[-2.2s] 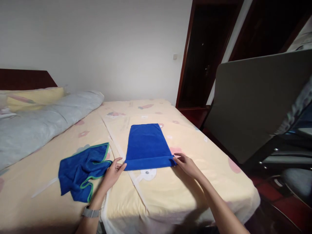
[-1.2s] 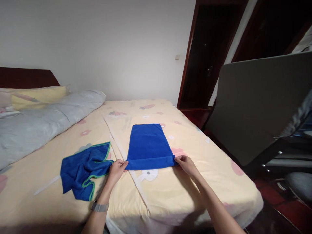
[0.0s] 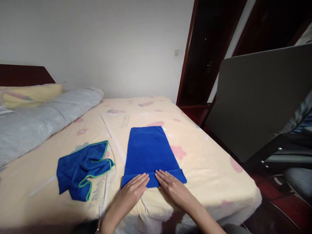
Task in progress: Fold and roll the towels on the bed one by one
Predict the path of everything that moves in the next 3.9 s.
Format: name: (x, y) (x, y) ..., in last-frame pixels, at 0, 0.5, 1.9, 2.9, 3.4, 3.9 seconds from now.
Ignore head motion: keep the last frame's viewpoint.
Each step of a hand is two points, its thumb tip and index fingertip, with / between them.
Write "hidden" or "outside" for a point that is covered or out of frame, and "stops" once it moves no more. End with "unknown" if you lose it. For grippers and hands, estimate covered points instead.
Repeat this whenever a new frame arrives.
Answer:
plain blue towel: (150, 157) (150, 158) (149, 150) (152, 157) stops
left hand: (146, 189)/(154, 179) (134, 191)/(141, 183) (127, 167)/(125, 171) (131, 176)/(126, 179) (128, 176)/(124, 182) (126, 175)/(123, 178)
right hand: (160, 187)/(152, 175) (176, 185)/(168, 173) (176, 159)/(174, 158) (182, 168)/(181, 172) (182, 171)/(185, 178) (186, 171)/(182, 169)

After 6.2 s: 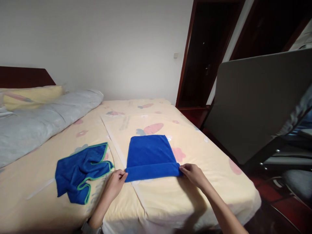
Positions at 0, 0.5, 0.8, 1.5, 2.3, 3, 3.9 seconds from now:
plain blue towel: (151, 158) (151, 158) (151, 158) (152, 165) (151, 158) (151, 156) (153, 160)
left hand: (129, 172)/(126, 178) (128, 169)/(126, 173) (127, 170)/(125, 173) (128, 181)/(121, 185) (125, 173)/(127, 170) (129, 165)/(127, 166) (128, 167)/(127, 170)
right hand: (180, 166)/(179, 171) (178, 164)/(181, 169) (180, 164)/(182, 167) (183, 176)/(188, 178) (182, 168)/(177, 163) (175, 160)/(178, 161) (181, 161)/(185, 165)

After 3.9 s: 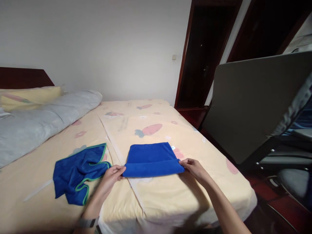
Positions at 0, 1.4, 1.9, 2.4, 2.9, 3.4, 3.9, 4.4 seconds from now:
plain blue towel: (152, 161) (153, 161) (153, 159) (154, 164) (158, 176) (156, 172) (154, 164) (155, 167)
right hand: (179, 161)/(183, 165) (180, 161)/(177, 159) (176, 156)/(176, 157) (181, 161)/(181, 158) (186, 183)/(177, 171) (186, 175)/(177, 166) (176, 160)/(175, 156) (182, 165)/(179, 161)

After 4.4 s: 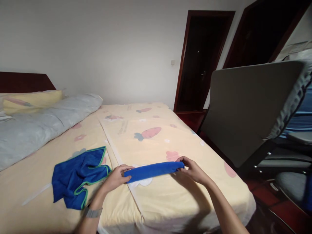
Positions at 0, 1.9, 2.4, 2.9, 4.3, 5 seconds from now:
blue towel with green trim: (78, 175) (77, 174) (77, 174) (90, 181) hidden (140, 110)
left hand: (132, 176)/(135, 169) (98, 168)/(98, 166) (82, 175)/(77, 171) (90, 170)/(89, 170) outside unknown

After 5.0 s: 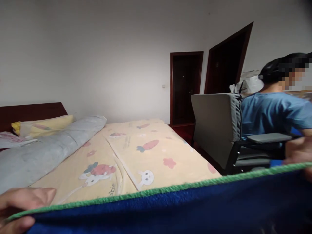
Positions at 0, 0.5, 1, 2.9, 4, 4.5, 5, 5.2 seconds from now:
blue towel with green trim: (144, 130) (139, 110) (150, 143) (151, 167) (150, 161) (150, 161) (150, 162) (150, 164)

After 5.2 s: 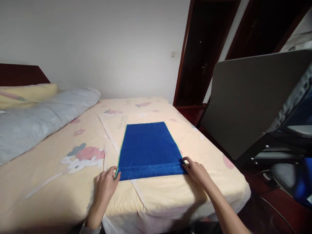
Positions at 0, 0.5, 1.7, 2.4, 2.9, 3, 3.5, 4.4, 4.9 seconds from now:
blue towel with green trim: (149, 151) (149, 150) (148, 143) (148, 144) (149, 148) (149, 152) (149, 154) (148, 147) (148, 147)
left hand: (117, 172)/(116, 169) (140, 181)/(145, 170) (122, 159)/(119, 155) (123, 158)/(119, 164) unknown
right hand: (185, 164)/(183, 161) (164, 177)/(159, 167) (181, 152)/(180, 149) (179, 153)/(180, 157) (184, 155)/(187, 157) (185, 160)/(189, 160) (189, 176)/(178, 165) (180, 153)/(180, 151) (179, 151)/(180, 155)

